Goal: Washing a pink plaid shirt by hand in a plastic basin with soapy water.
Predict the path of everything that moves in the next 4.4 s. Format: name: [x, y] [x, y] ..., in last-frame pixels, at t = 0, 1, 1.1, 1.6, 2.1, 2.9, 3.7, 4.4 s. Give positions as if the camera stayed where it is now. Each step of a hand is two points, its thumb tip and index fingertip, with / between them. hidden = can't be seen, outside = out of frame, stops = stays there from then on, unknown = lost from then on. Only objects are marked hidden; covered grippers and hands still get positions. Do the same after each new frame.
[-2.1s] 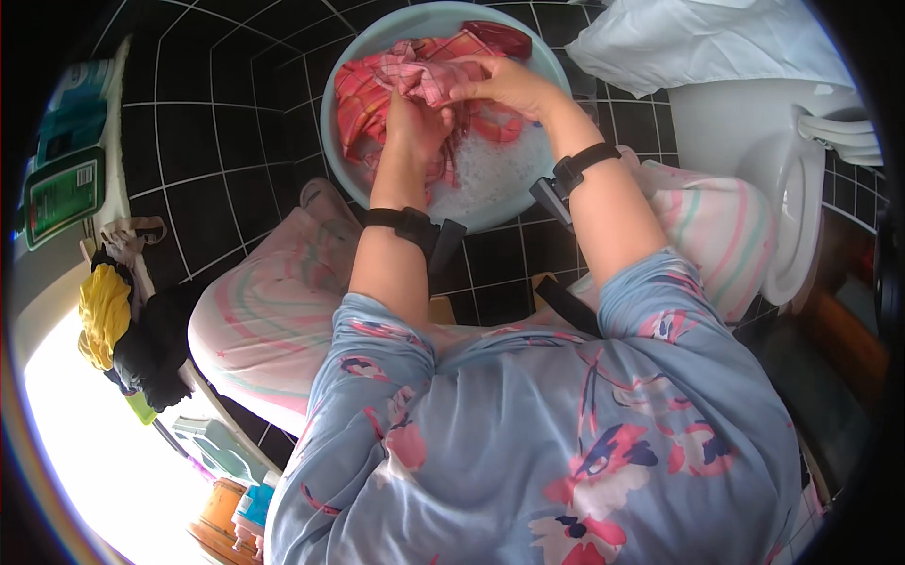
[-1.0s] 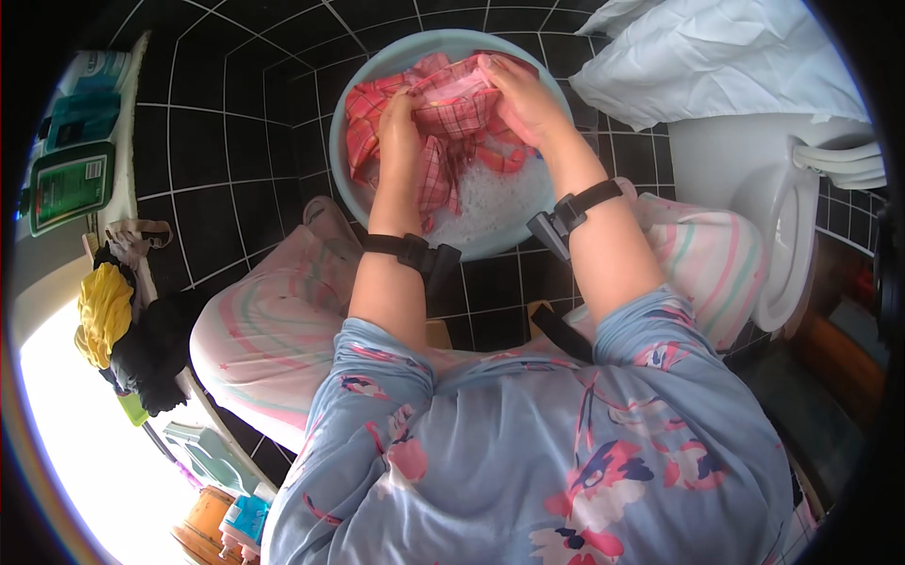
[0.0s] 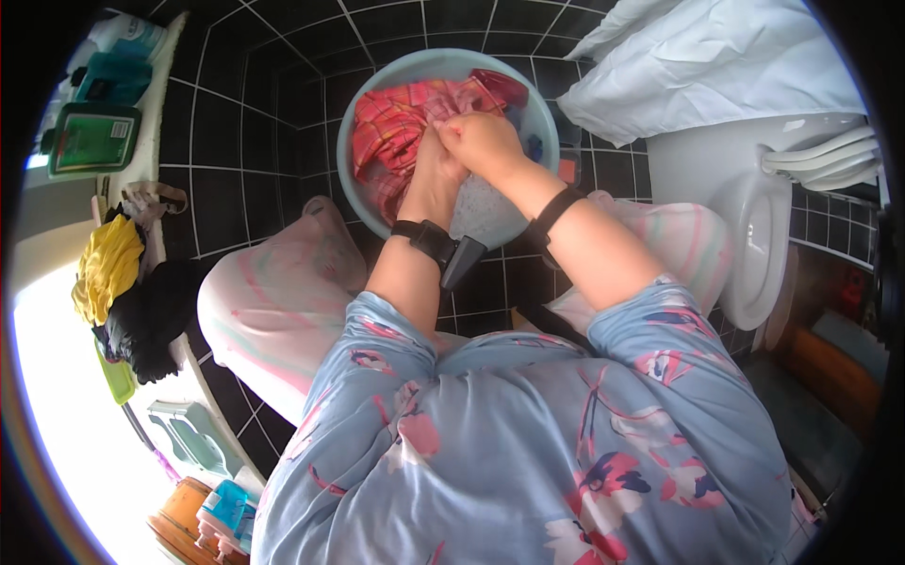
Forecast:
pink plaid shirt: [421, 116] [431, 121] [419, 116] [420, 124] [417, 123] [440, 133] [427, 124] [433, 128]
left hand: [432, 114]/[453, 113] [410, 113]/[442, 108] [419, 107]/[448, 101] [432, 106]/[461, 103] [427, 110]/[451, 107] [413, 84]/[435, 96] [407, 92]/[432, 106] [443, 109]/[462, 119]
right hand: [439, 137]/[448, 144] [424, 152]/[444, 162] [435, 146]/[453, 153] [446, 130]/[464, 142] [443, 140]/[459, 151] [470, 127]/[473, 118] [469, 131]/[468, 120] [461, 135]/[460, 127]

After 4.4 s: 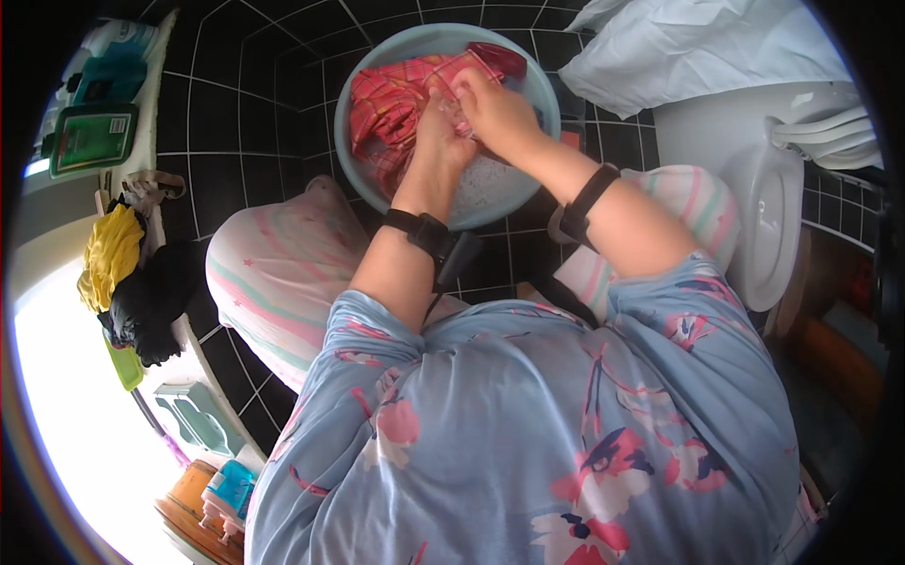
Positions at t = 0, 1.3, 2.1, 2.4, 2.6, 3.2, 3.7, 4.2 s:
left hand: [430, 83]/[449, 91] [436, 81]/[462, 79] [449, 89]/[460, 90] [407, 69]/[424, 66] [399, 78]/[419, 80] [431, 96]/[462, 99] [433, 92]/[470, 86] [427, 91]/[460, 80]
right hand: [447, 106]/[446, 99] [460, 80]/[462, 73] [478, 72]/[477, 74] [486, 53]/[472, 56] [431, 118]/[436, 118] [436, 124]/[461, 130] [448, 99]/[460, 119] [421, 129]/[445, 137]

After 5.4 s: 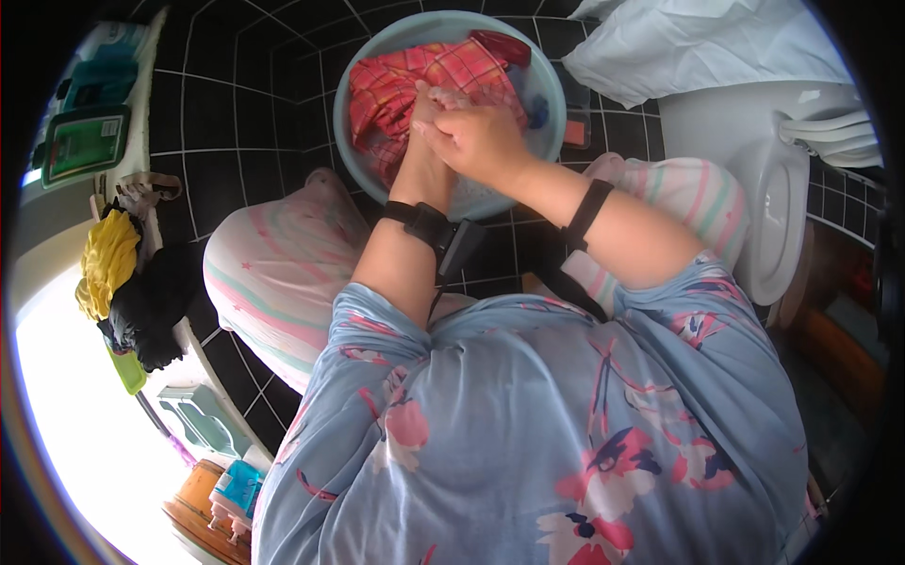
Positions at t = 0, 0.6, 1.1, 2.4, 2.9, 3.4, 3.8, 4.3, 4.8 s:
pink plaid shirt: [419, 88] [439, 87] [443, 83] [419, 90] [428, 99] [408, 110] [408, 110] [421, 111] [410, 103]
left hand: [436, 78]/[467, 67] [420, 66]/[435, 78] [458, 78]/[468, 76] [453, 82]/[468, 81] [482, 92]/[506, 91] [452, 76]/[492, 76] [456, 72]/[486, 75] [471, 78]/[521, 98] [437, 74]/[462, 80]
right hand: [425, 120]/[449, 127] [471, 94]/[476, 97] [519, 27]/[514, 41] [448, 111]/[440, 101] [477, 73]/[477, 69] [449, 97]/[468, 108] [446, 93]/[465, 114] [474, 71]/[491, 86] [457, 130]/[460, 110]

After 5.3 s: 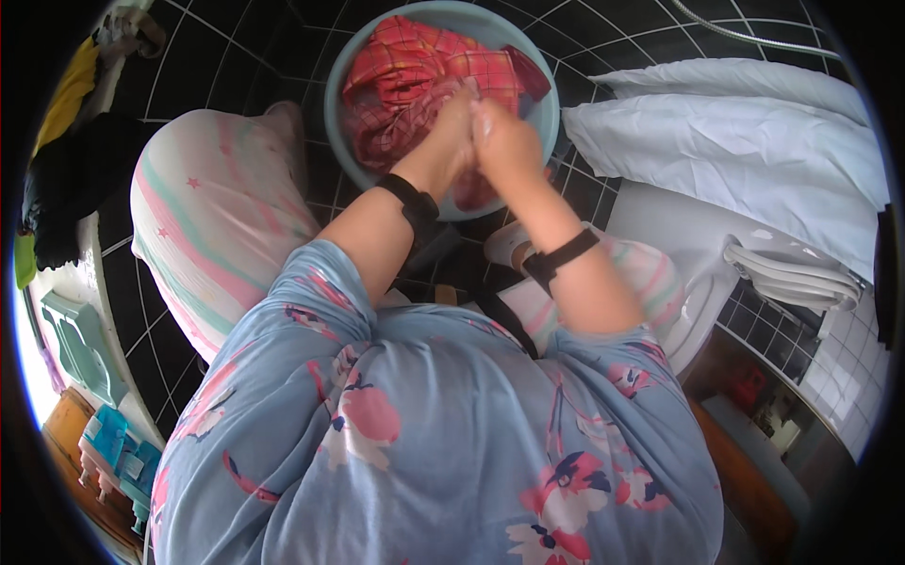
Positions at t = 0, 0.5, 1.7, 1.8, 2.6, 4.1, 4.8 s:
left hand: [476, 79]/[486, 96] [434, 98]/[507, 119] [466, 70]/[465, 93] [466, 75]/[466, 98] [432, 152]/[420, 160] [491, 171]/[487, 156] [447, 98]/[467, 106]
right hand: [474, 112]/[477, 119] [495, 97]/[495, 83] [441, 126]/[450, 134] [447, 120]/[454, 132] [441, 179]/[448, 149] [435, 140]/[450, 97] [421, 145]/[432, 119]

